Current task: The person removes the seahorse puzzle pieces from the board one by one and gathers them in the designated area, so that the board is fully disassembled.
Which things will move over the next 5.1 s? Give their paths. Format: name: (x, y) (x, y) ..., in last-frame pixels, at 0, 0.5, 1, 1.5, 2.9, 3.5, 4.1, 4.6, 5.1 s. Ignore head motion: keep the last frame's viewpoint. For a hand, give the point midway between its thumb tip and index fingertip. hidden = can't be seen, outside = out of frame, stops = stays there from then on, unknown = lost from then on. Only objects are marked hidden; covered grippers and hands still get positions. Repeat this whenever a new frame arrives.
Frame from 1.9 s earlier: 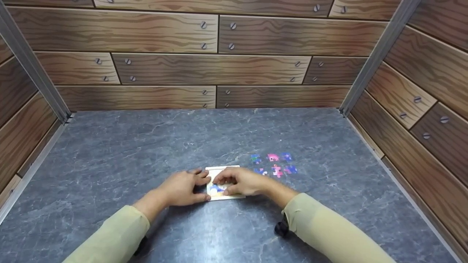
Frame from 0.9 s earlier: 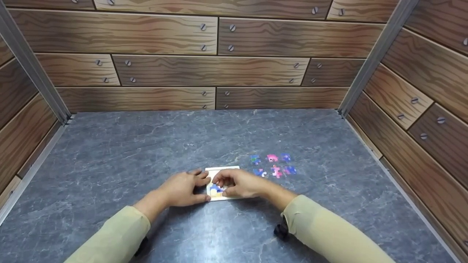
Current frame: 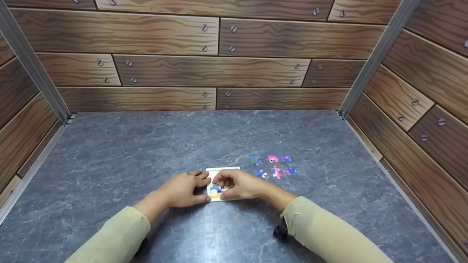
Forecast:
blue and sandy-yellow puzzle piece: (216, 191) (215, 192) (215, 189) (216, 185) (255, 176) (263, 180) (264, 186) (263, 190) (263, 191)
right hand: (226, 193) (225, 194) (225, 190) (225, 185) (264, 179) (273, 182) (273, 189) (272, 192) (272, 193)

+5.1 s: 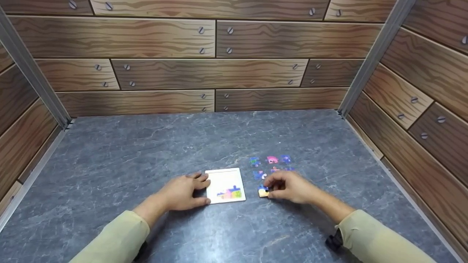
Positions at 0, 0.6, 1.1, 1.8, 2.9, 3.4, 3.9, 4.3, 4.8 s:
right hand: (272, 194) (272, 194) (272, 194) (259, 188) (235, 194) stops

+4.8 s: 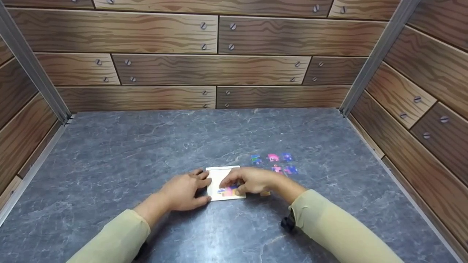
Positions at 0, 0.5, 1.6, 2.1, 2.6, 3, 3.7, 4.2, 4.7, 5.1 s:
pink and orange puzzle piece: (227, 191) (227, 192) (227, 191) (227, 191) (226, 191) (227, 190) (226, 185) (236, 180) (255, 176) (269, 178)
left hand: (220, 191) (222, 205) stops
right hand: (236, 192) (236, 192) (237, 192) (234, 193) (233, 194) (232, 193) (233, 186) (242, 181) (260, 179) (274, 180)

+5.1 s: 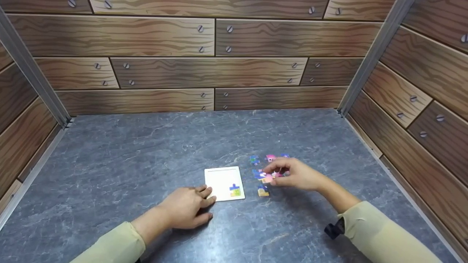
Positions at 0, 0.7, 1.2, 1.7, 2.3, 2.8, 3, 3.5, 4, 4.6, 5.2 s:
pink and orange puzzle piece: (268, 178) (281, 186) (282, 187) (283, 188) (283, 189) (283, 189) (282, 189) (283, 189) (282, 191) (282, 191) hidden
right hand: (273, 180) (287, 187) (287, 190) (288, 191) (288, 191) (287, 191) (287, 191) (287, 191) (284, 186) (254, 184) (241, 191)

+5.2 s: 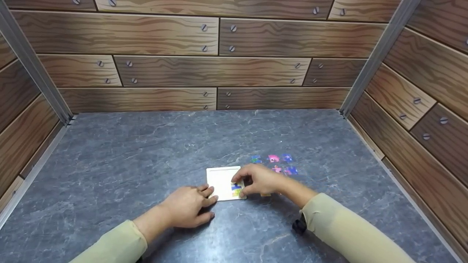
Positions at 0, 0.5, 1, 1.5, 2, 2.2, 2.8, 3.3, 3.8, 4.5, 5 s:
blue and lime-green puzzle piece: (237, 191) (236, 190) (237, 190) (237, 191) (237, 190) (237, 191) (237, 190) (237, 190) (238, 190) (255, 181) (274, 176)
right hand: (243, 191) (241, 193) (241, 194) (241, 194) (241, 193) (241, 194) (242, 194) (242, 194) (242, 194) (259, 181) (278, 178)

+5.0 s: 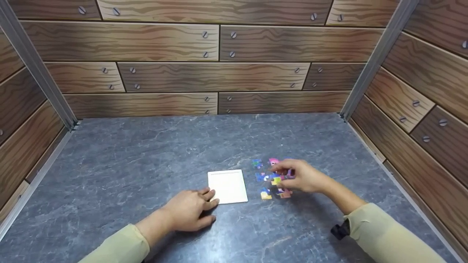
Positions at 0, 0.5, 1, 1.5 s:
blue and lime-green puzzle piece: (275, 179) (289, 180) (295, 183) (299, 187)
right hand: (279, 181) (292, 182) (299, 184) (302, 188)

